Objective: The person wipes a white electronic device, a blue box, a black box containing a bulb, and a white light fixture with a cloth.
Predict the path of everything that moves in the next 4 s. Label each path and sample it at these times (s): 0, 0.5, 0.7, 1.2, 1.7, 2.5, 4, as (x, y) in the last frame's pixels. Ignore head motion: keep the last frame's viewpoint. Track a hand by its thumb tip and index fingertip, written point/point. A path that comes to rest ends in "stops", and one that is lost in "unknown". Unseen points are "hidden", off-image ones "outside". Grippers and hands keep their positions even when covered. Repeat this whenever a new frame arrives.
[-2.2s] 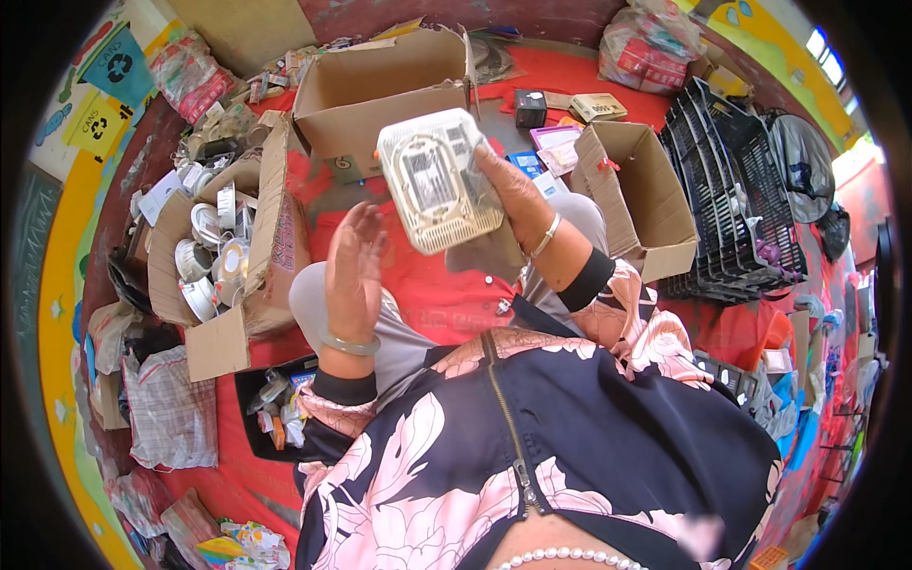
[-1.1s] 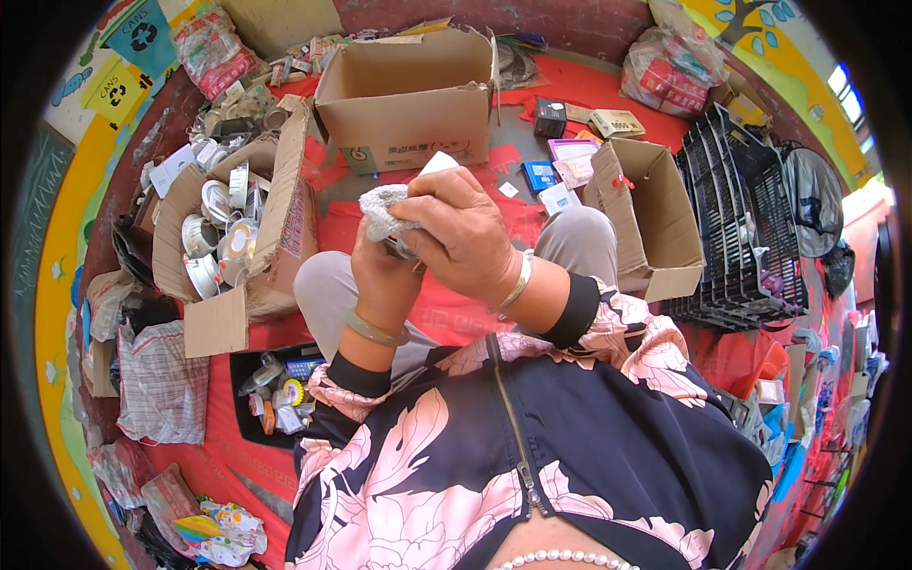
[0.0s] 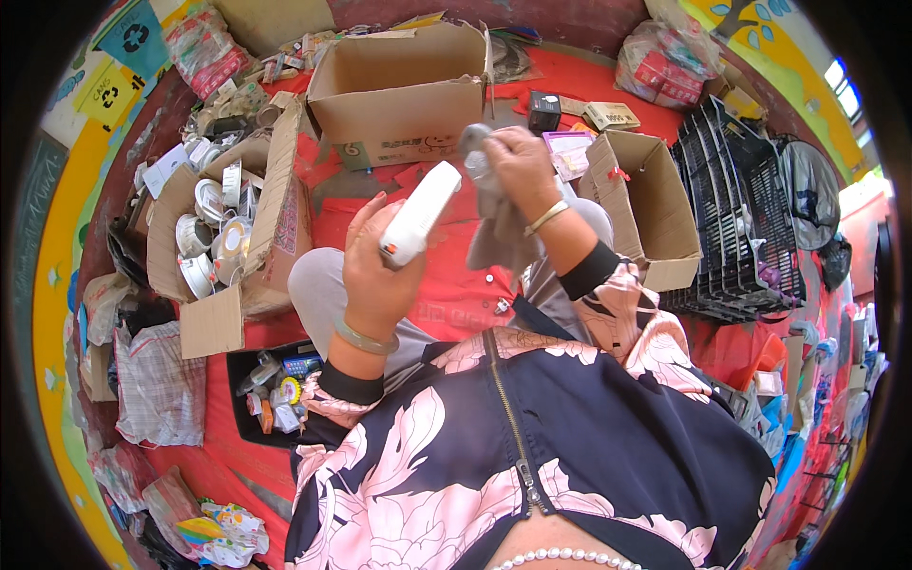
white vented electronic device: (422, 212) (397, 217) (434, 173) (405, 229) (379, 250) (256, 229) (343, 222)
grey cloth: (492, 199) (411, 184) (391, 210) (422, 164) (379, 244) (318, 210) (416, 211)
left hand: (418, 238)/(398, 204) (422, 230)/(400, 206) (430, 235)/(410, 210) (397, 229)/(388, 201) (402, 255)/(388, 238) (239, 247)/(244, 226) (299, 231)/(310, 209)
right hand: (484, 141)/(486, 136) (422, 193)/(419, 181) (409, 226)/(401, 215) (441, 168)/(427, 155) (390, 245)/(377, 238) (290, 264)/(262, 256) (420, 138)/(409, 135)

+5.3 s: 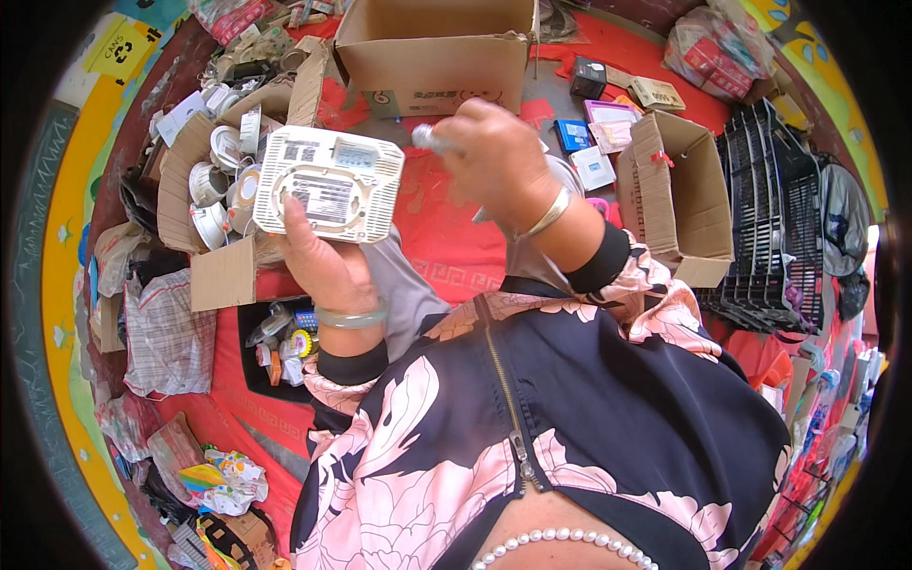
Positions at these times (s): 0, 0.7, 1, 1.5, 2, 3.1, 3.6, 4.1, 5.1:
white vented electronic device: (329, 184) (361, 188) (357, 177) (343, 168) (268, 300) (321, 308) (306, 299) stops
grey cloth: (432, 138) (451, 199) (408, 123) (387, 203) (460, 180) (480, 180) (491, 224) (643, 136) (574, 226)
left hand: (289, 201)/(288, 174) (315, 194)/(334, 167) (323, 192)/(339, 166) (315, 190)/(340, 161) (251, 313)/(256, 291) (310, 304)/(309, 316) (313, 291)/(306, 301) (283, 277)/(287, 286) (374, 164)/(378, 163)
right hand: (449, 151)/(443, 140) (456, 97)/(436, 103) (419, 118)/(422, 65) (402, 242)/(363, 240) (487, 140)/(472, 118) (499, 157)/(488, 146) (496, 210)/(484, 200) (703, 119)/(695, 97) (595, 198)/(595, 203)

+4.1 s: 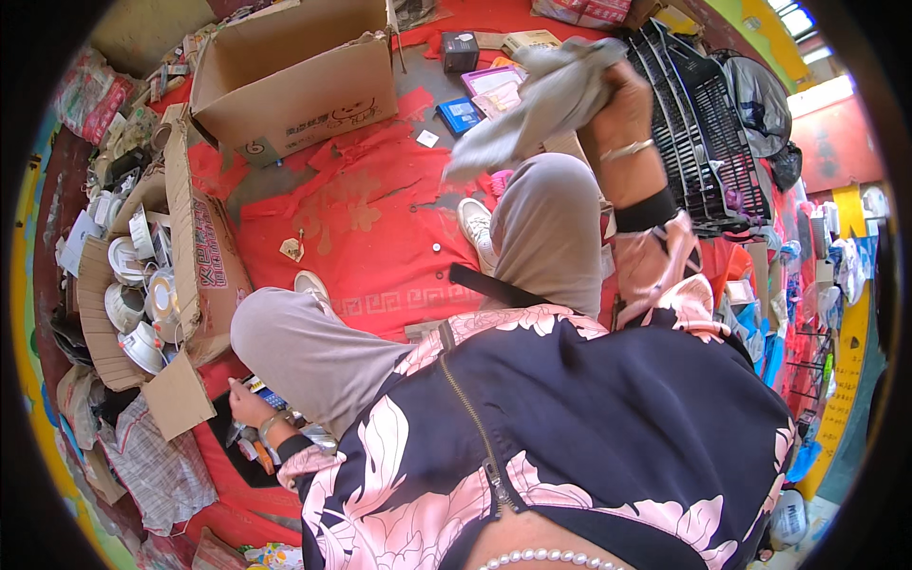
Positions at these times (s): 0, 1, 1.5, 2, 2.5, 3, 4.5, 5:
grey cloth: (539, 103) (489, 202) (483, 196) (469, 185) (426, 41) (392, 165) (292, 274) (346, 109)
square blue box with white underside: (490, 137) (490, 137) (477, 131) (456, 118) (312, 64) (246, 277) (236, 270) (264, 285)
left hand: (232, 376)/(240, 381) (264, 241)/(268, 238) (273, 232)/(278, 230) (267, 236)/(272, 236) (275, 213)/(296, 191) (281, 292)/(257, 256) (293, 295)/(269, 261) (313, 308)/(272, 266)
right hand: (602, 64)/(587, 42) (501, 167)/(502, 171) (492, 151)/(490, 155) (470, 140)/(475, 138) (398, 120)/(383, 114) (373, 110)/(364, 96) (304, 288)/(264, 259) (361, 80)/(341, 87)

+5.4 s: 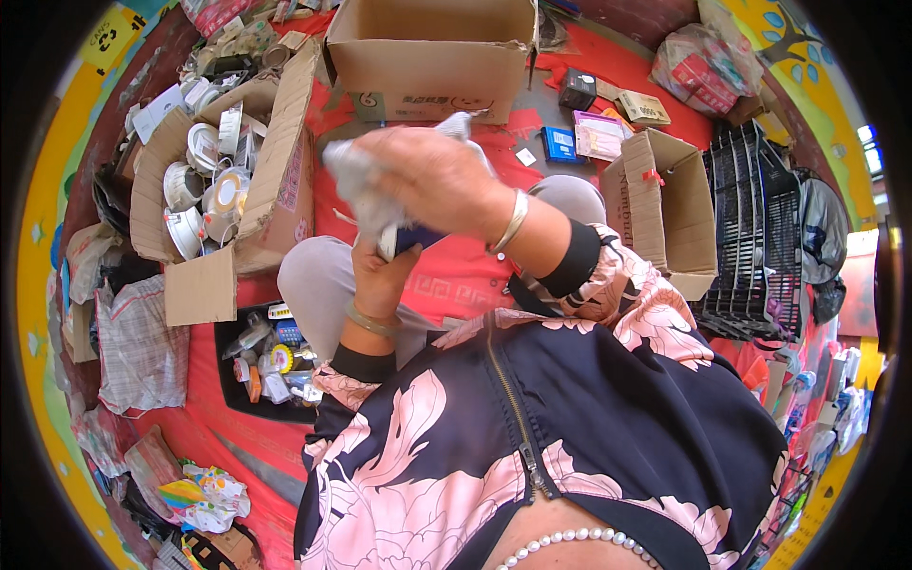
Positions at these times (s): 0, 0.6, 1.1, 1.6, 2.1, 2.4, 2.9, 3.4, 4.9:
grey cloth: (363, 182) (453, 137) (413, 143) (434, 185) (461, 129) (431, 153) (397, 160) (435, 179) (389, 90)
square blue box with white underside: (410, 228) (428, 203) (383, 184) (378, 168) (442, 186) (389, 167) (399, 148) (341, 169) (432, 199)
left hand: (413, 248)/(396, 210) (400, 249)/(395, 198) (362, 222)/(362, 193) (359, 207)/(366, 177) (400, 159)/(416, 155) (354, 161)/(374, 152) (359, 187)/(390, 165) (324, 184)/(347, 160) (360, 185)/(418, 159)
right hand: (380, 179)/(360, 156) (451, 133)/(440, 124) (422, 128)/(419, 106) (434, 170)/(441, 141) (461, 122)/(443, 96) (432, 146)/(432, 111) (409, 204)/(387, 174) (463, 190)/(454, 152) (423, 73)/(410, 79)

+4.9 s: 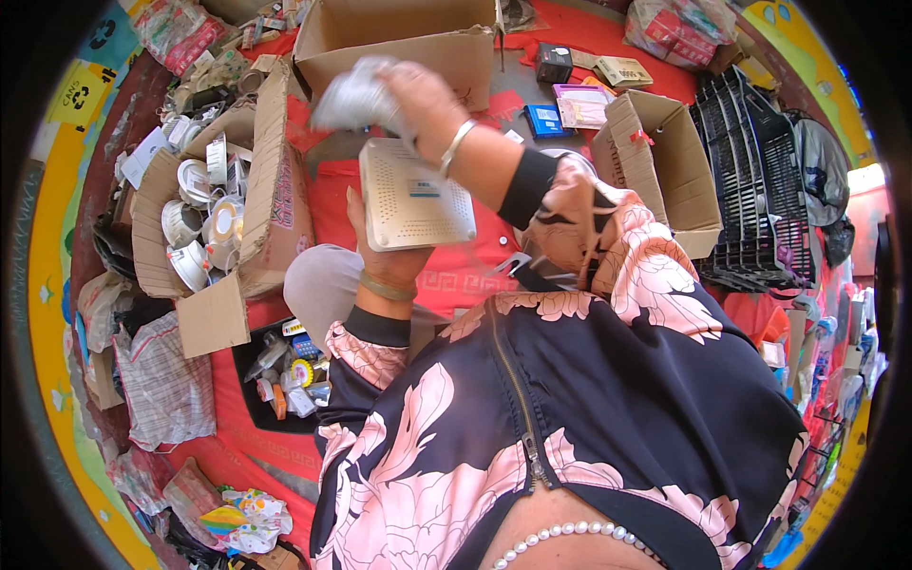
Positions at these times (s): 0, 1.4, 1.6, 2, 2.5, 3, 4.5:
grey cloth: (356, 97) (394, 111) (481, 85) (377, 140) (446, 120) (365, 161) (364, 164)
square blue box with white underside: (416, 194) (401, 193) (373, 190) (366, 193) (365, 190) (384, 204) (395, 228)
left hand: (343, 192)/(396, 158) (346, 194)/(380, 158) (313, 201)/(349, 152) (316, 195)/(352, 150) (307, 204)/(342, 153) (323, 198)/(367, 150) (356, 217)/(392, 183)
right hand: (385, 74)/(375, 82) (412, 92)/(409, 84) (493, 31)/(479, 33) (378, 166)/(374, 142) (442, 115)/(444, 101) (371, 163)/(348, 130) (363, 146)/(365, 144)

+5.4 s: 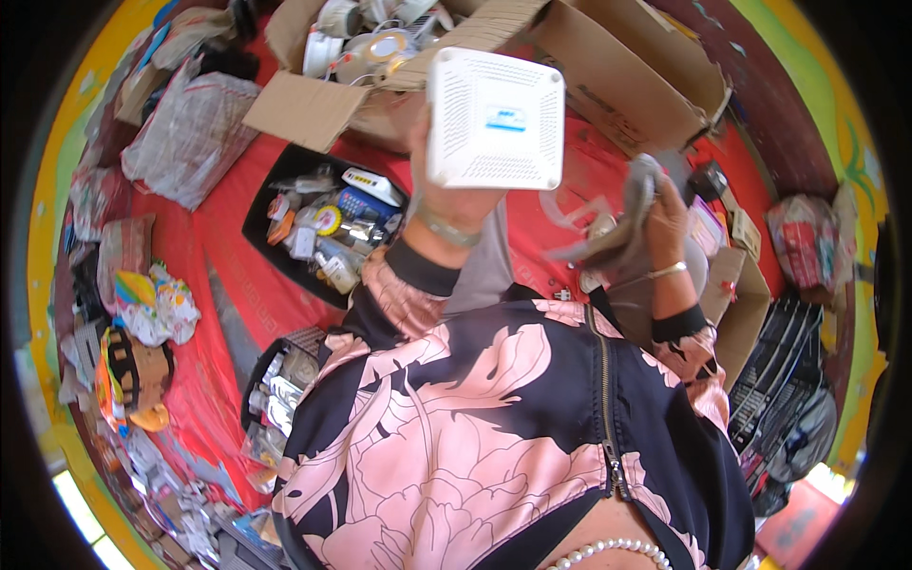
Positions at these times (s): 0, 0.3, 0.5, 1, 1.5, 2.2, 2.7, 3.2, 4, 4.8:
grey cloth: (624, 228) (623, 225) (617, 215) (620, 222) (592, 196) (575, 155) (529, 131) (527, 107) (522, 106) (530, 110)
square blue box with white underside: (494, 120) (286, 200) (290, 223) hidden hidden hidden hidden hidden hidden hidden
stack of flat pink and purple packets: (707, 225) (707, 225) (707, 225) (707, 225) (707, 225) (707, 225) (707, 225) (707, 225) (720, 222) (726, 227)
left hand: (450, 118)/(471, 88) (242, 217)/(264, 172) (266, 212)/(278, 199) (336, 203)/(312, 202) (331, 178)/(321, 177) (576, 114)/(582, 93) (526, 94)/(521, 80) (523, 75)/(518, 69) (519, 76)/(512, 70) (526, 87)/(521, 80)
right hand: (649, 185)/(642, 170) (653, 190)/(646, 175) (642, 190)/(634, 176) (634, 201)/(628, 187) (607, 178)/(600, 165) (687, 191)/(680, 181) (657, 232)/(650, 241) (655, 226)/(651, 232) (705, 238)/(702, 239) (707, 227)/(700, 233)

